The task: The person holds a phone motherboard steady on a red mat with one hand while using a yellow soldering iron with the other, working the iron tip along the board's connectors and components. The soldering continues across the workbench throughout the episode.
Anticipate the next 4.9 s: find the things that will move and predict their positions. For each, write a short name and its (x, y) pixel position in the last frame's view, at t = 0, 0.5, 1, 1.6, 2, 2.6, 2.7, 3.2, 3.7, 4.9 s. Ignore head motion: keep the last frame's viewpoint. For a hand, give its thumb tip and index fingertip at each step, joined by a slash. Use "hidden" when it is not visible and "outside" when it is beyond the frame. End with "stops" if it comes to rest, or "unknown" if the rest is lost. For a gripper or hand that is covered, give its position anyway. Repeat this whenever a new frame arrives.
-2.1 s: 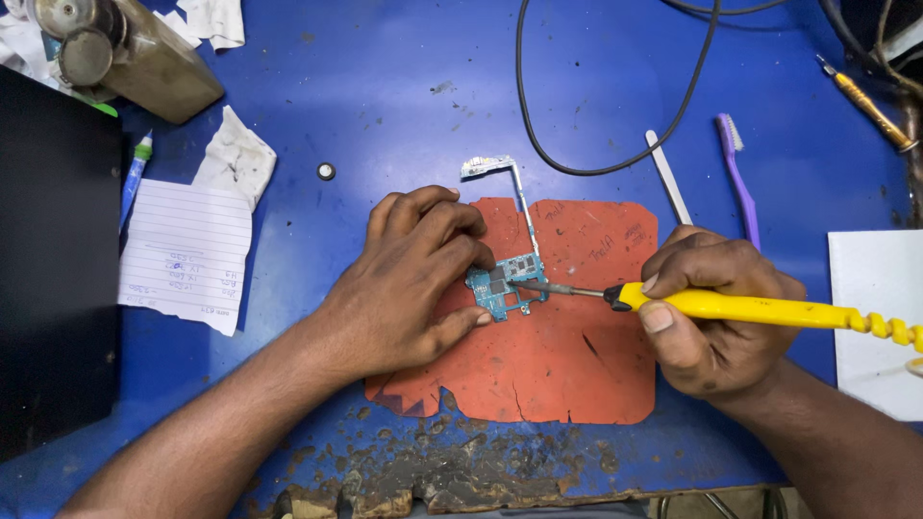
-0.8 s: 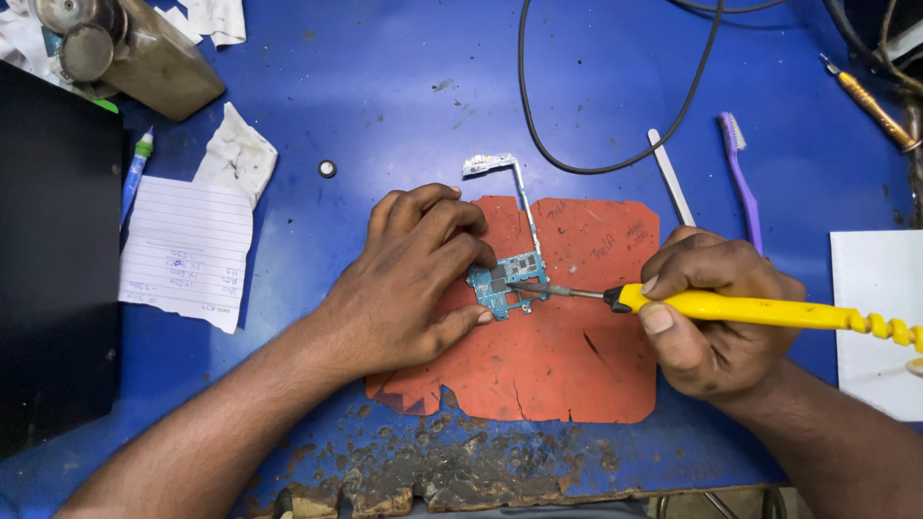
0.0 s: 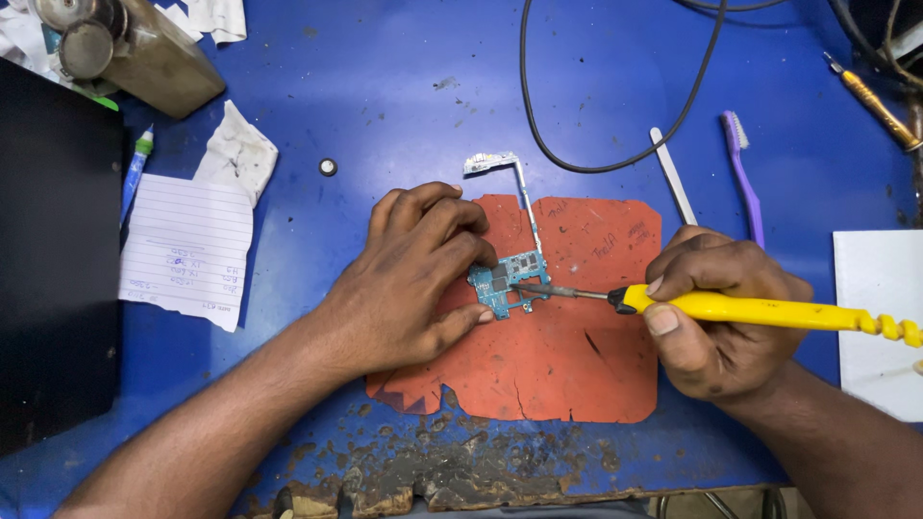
yellow soldering iron: (720, 307) (716, 307) (719, 306) (723, 297) (727, 289) stops
right hand: (658, 297)/(671, 284) (652, 296)/(670, 282) (658, 294)/(673, 282) (663, 284)/(682, 272) (668, 275)/(687, 263) (667, 276)/(686, 265) (666, 279)/(685, 267) (660, 274)/(677, 265) (654, 274)/(671, 265) (654, 276)/(670, 267)

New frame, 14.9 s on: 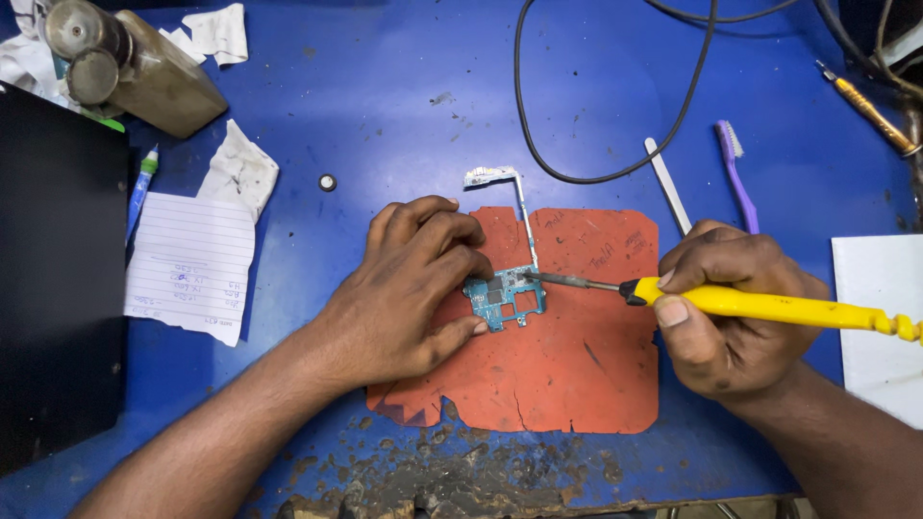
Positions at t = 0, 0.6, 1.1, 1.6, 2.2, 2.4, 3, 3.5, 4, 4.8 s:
right hand: (668, 286)/(687, 274) (669, 286)/(685, 277) (665, 291)/(684, 282) (661, 296)/(680, 281) (663, 296)/(679, 283) (660, 296)/(678, 285) (661, 297)/(675, 284) (657, 298)/(676, 285) stops

